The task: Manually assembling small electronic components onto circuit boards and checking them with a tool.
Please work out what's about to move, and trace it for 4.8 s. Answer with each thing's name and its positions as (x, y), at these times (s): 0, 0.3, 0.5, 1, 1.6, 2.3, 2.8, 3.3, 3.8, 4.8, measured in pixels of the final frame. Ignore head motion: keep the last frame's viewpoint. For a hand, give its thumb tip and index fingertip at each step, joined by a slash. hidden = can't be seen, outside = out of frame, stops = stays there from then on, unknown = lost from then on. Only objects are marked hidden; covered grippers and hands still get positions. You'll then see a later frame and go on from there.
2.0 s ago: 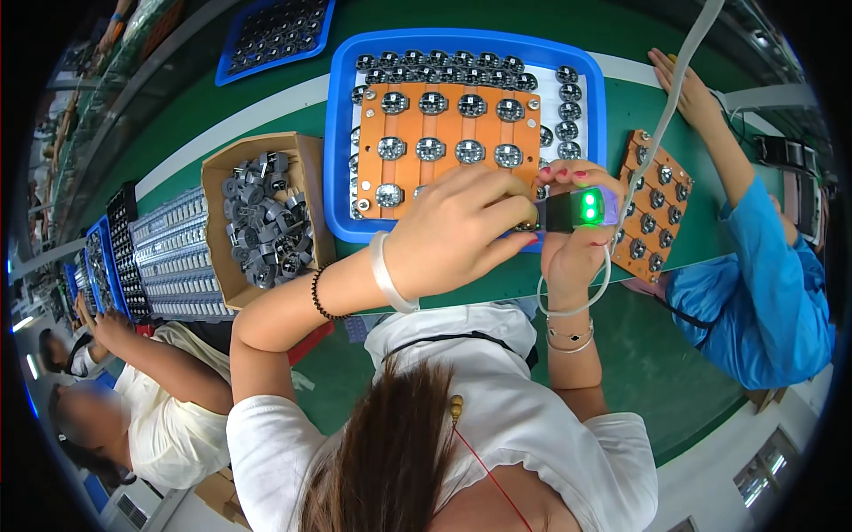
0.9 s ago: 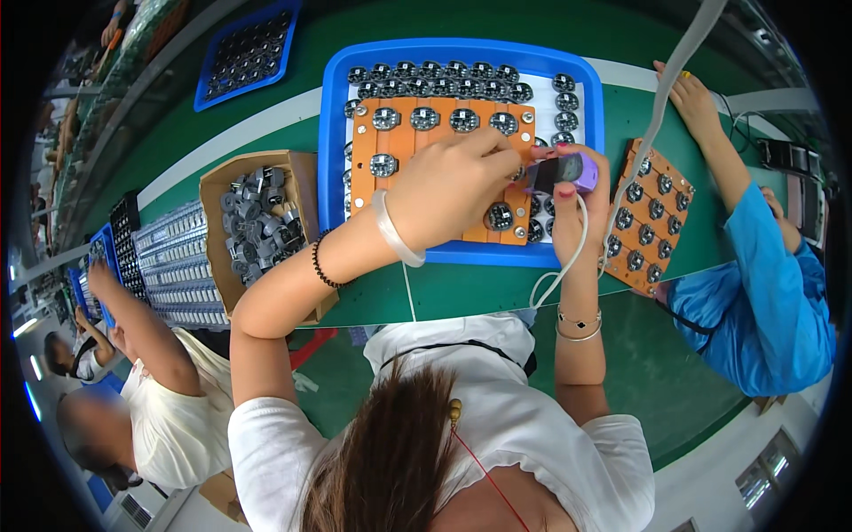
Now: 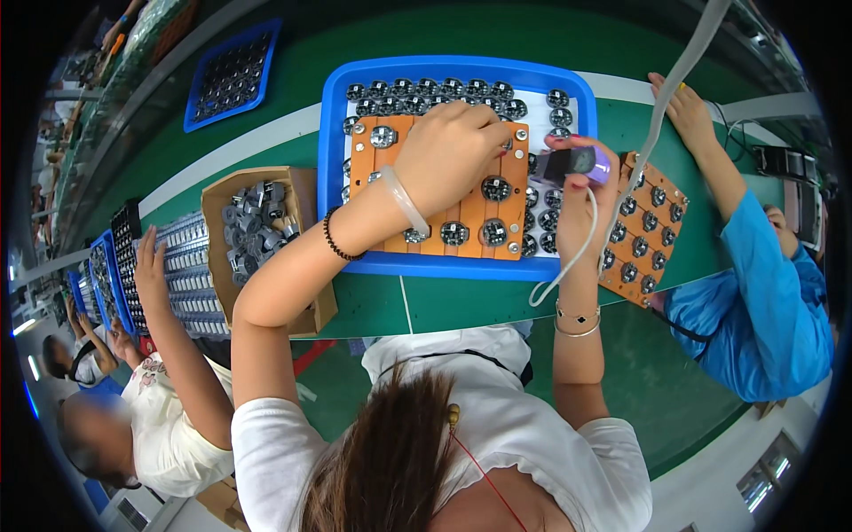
purple and black corded tester: (572, 165) (560, 151) (559, 154) (575, 156) (553, 152) (548, 191) (532, 209) (563, 219) (535, 249) (545, 252)
round electronic component: (503, 142) (525, 147) (521, 150) (498, 138) stops
round electronic component: hidden hidden hidden (463, 138) (498, 143) (457, 138) stops
round electronic component: (458, 187) (458, 187) (458, 187) (458, 187) (458, 187) (461, 185) (484, 201) (457, 186) stops
left hand: (498, 151)/(496, 139) (505, 162)/(513, 151) (505, 163)/(510, 153) (459, 152)/(454, 136) (481, 157)/(477, 149) (455, 200)/(454, 190) (479, 217)/(478, 201) (455, 225)/(448, 211) (449, 248)/(448, 241) (447, 252)/(442, 241)
right hand: (575, 168)/(575, 140) (531, 164)/(549, 126) (537, 166)/(557, 128) (583, 166)/(576, 129) (553, 172)/(556, 129) (533, 220)/(547, 162) (513, 251)/(528, 176) (565, 256)/(568, 187) (499, 289)/(524, 222) (544, 292)/(559, 223)

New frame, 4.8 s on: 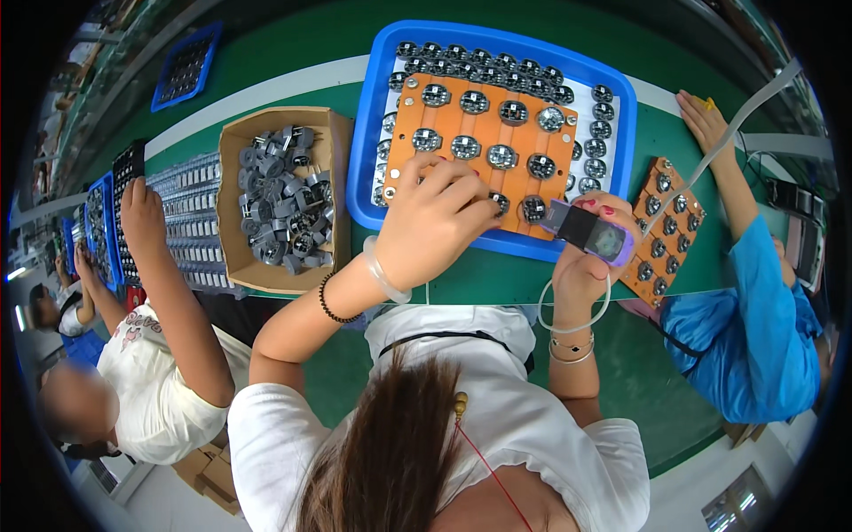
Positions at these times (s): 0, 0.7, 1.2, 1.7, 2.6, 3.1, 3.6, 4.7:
purple and black corded tester: (588, 233) (564, 218) (560, 210) (557, 202) (537, 228) (567, 212) (554, 197) (570, 155)
round electronic component: hidden (459, 193) (457, 193) (458, 198) (487, 208) (457, 192) stops
round electronic component: (465, 148) (465, 148) (465, 148) (465, 148) (465, 148) (468, 143) (508, 166) (467, 147)
round electronic component: (474, 102) (474, 102) (474, 102) (474, 102) (474, 102) (474, 102) (474, 102) (493, 104)
left hand: (484, 223)/(482, 210) (440, 206)/(454, 198) (438, 207)/(457, 198) (444, 209)/(457, 200) (465, 227)/(470, 214) (459, 187)/(458, 165) (489, 189)/(493, 173) (483, 122)/(484, 108)
right hand: (588, 269)/(601, 208) (554, 255)/(575, 193) (535, 234)/(569, 184) (533, 226)/(568, 178) (513, 288)/(542, 203) (562, 258)/(578, 186) (527, 243)/(559, 171) (550, 184)/(576, 132)

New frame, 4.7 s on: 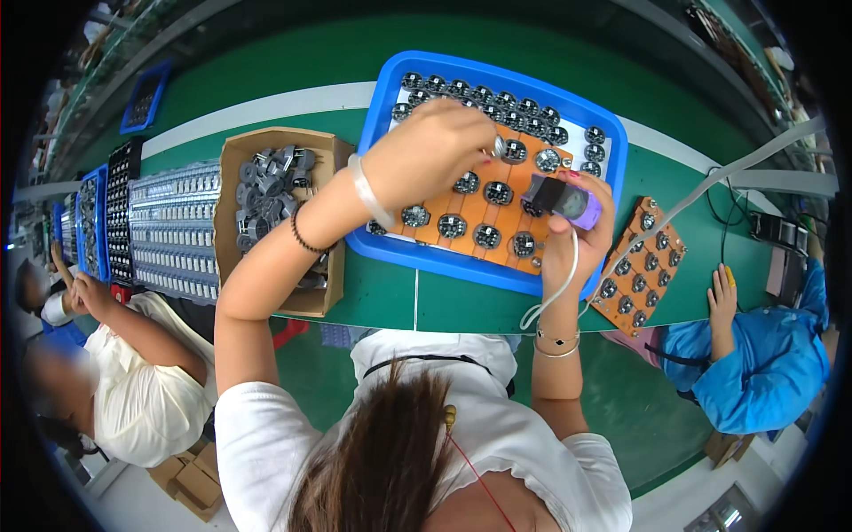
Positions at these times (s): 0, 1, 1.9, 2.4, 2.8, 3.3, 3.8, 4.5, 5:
purple and black corded tester: (563, 199) (561, 201) (529, 215) (528, 214) (531, 213) (530, 217) (530, 216) (532, 215) (515, 219)
round electronic component: (494, 145) (472, 136) stops
round electronic component: hidden (442, 125) (480, 197) (472, 195) (473, 193) (473, 192) (478, 193) (442, 124) (442, 124)
round electronic component: (428, 169) (428, 169) hidden hidden hidden hidden hidden (428, 170) (465, 202)
left hand: (482, 160)/(484, 147) (437, 134)/(433, 125) (468, 215)/(499, 161) (464, 212)/(501, 164) (464, 211)/(500, 160) (464, 213)/(493, 157) (469, 210)/(495, 176) (426, 183)/(426, 168) (452, 220)/(469, 191)
right hand: (543, 228)/(570, 176) (530, 213)/(568, 181) (494, 230)/(530, 191) (493, 230)/(529, 191) (495, 230)/(529, 190) (493, 230)/(530, 194) (494, 228)/(529, 192) (501, 232)/(537, 194) (489, 230)/(513, 195)

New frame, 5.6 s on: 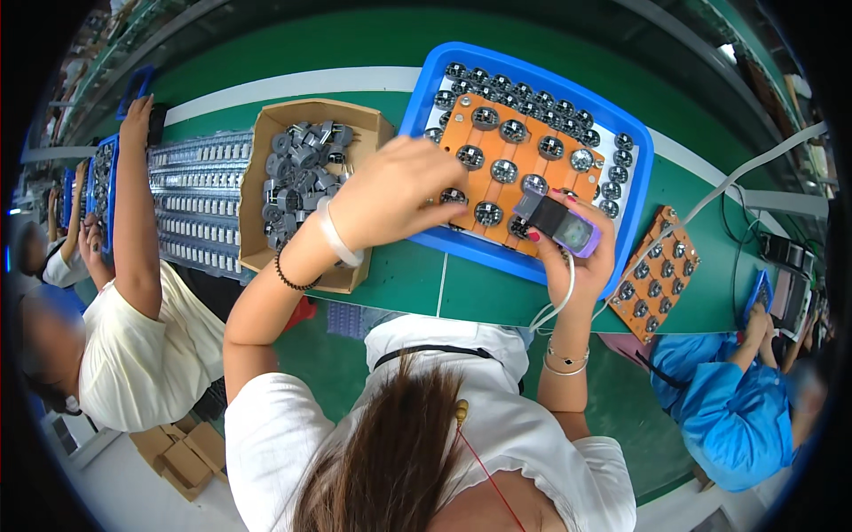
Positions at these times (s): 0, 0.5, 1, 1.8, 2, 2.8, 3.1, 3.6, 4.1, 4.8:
purple and black corded tester: (558, 223) (530, 228) (530, 226) (527, 223) (514, 235) (605, 252) (586, 231) (571, 223) (608, 133) (582, 48)
orange component holder board: (518, 178) (518, 178) (518, 178) (518, 178) (518, 178) (518, 178) (513, 176) (506, 177) (527, 88) (527, 23)
round electronic component: hidden hidden hidden hidden hidden (550, 236) (535, 233) (529, 233) (554, 140) hidden
round electronic component: (564, 196) (564, 196) (564, 196) (564, 196) (564, 196) (564, 196) (557, 199) (551, 198) (571, 101) hidden
round electronic component: (582, 160) (582, 160) (582, 160) (582, 160) (582, 160) (582, 160) (575, 159) (568, 156) (585, 63) hidden
round electronic component: (551, 148) (551, 148) (551, 148) (551, 148) (551, 148) (551, 148) (545, 146) (536, 145) (548, 46) hidden
round electronic component: (534, 185) (534, 185) (534, 185) (534, 185) (534, 185) (534, 185) (527, 183) (518, 182) (535, 82) hidden
round electronic component: (519, 227) (519, 227) (519, 227) (519, 227) (519, 227) (519, 227) (509, 222) (502, 222) (520, 125) hidden
round electronic component: (487, 214) (487, 214) (487, 214) (487, 214) (487, 214) (487, 214) (481, 208) (472, 208) (482, 110) hidden
round electronic component: (503, 172) (503, 172) (503, 172) (503, 172) (503, 172) (503, 172) (499, 168) (490, 167) (498, 68) hidden
round electronic component: (514, 130) (514, 130) (514, 130) (514, 130) (514, 130) (514, 130) (510, 128) (500, 128) (506, 30) hidden
round electronic component: (485, 118) (485, 118) (485, 118) (485, 118) (485, 118) (485, 118) (481, 114) (472, 115) (474, 19) hidden
round electronic component: (470, 157) (470, 157) (470, 157) (470, 157) (470, 157) (470, 157) (461, 150) (455, 153) (457, 54) hidden
round electronic component: (453, 199) (449, 201) (448, 202) (459, 193) (475, 202) (455, 189) (451, 195) (443, 195) (447, 95) hidden
left hand: (450, 203)/(459, 179) (441, 211)/(452, 201) (437, 212)/(450, 201) (438, 208)/(454, 199) (460, 224)/(468, 206) (446, 203)/(448, 192) (429, 187)/(441, 151) (431, 141)/(438, 120) (420, 43)/(428, 26) outside
right hand: (528, 232)/(564, 202) (500, 242)/(530, 211) (501, 235)/(538, 207) (501, 232)/(537, 204) (496, 240)/(525, 213) (591, 256)/(603, 233) (568, 229)/(585, 213) (556, 219)/(572, 199) (584, 127)/(592, 113) (573, 48)/(581, 54)

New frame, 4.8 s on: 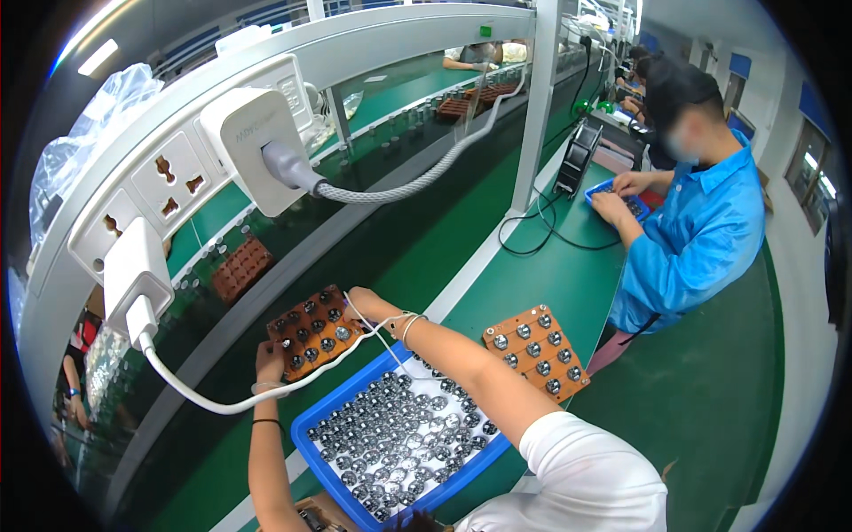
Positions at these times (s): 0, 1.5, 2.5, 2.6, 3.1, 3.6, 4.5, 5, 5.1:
purple and black corded tester: (353, 310) (615, 405) (453, 405) (451, 409) (441, 424) (417, 463) (407, 437) stops
orange component holder board: (315, 332) (282, 361) stops
orange component holder board: (537, 355) (570, 362) (401, 478) stops
round electronic component: hidden hidden (348, 469) (351, 471) (355, 471) (396, 483) hidden hidden hidden
left hand: (280, 338)/(276, 343) (548, 331)/(527, 336) (365, 501)/(375, 519) (369, 502)/(373, 520) (359, 481)/(352, 474) (403, 492)/(384, 474) (378, 466)/(369, 446) (369, 468)/(365, 446) (365, 464)/(361, 442)
right hand: (349, 318)/(357, 313) (607, 377)/(607, 365) (439, 427)/(429, 410) (443, 428)/(431, 410) (436, 414)/(416, 389) (419, 485)/(405, 441) (411, 454)/(396, 419) stops

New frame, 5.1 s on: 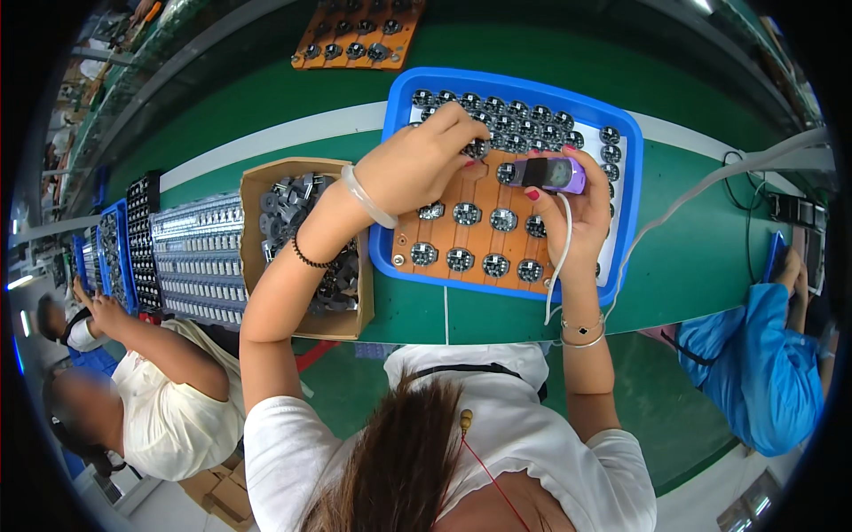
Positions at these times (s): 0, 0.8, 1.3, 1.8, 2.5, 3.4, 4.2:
purple and black corded tester: (547, 174) (550, 194) (586, 187) (571, 189) (574, 181) (570, 172) (571, 193)
round electronic component: (475, 149) (505, 185) (475, 176) hidden hidden hidden hidden
left hand: (459, 165)/(485, 138) (498, 203)/(526, 162) (481, 186)/(503, 146) (501, 190)/(512, 174) (497, 180)/(508, 175) (500, 180)/(507, 174) (529, 203)/(532, 183)
right hand: (526, 194)/(563, 149) (519, 213)/(564, 164) (567, 200)/(615, 164) (549, 204)/(586, 162) (555, 199)/(594, 158) (555, 182)/(599, 151) (542, 211)/(591, 165)

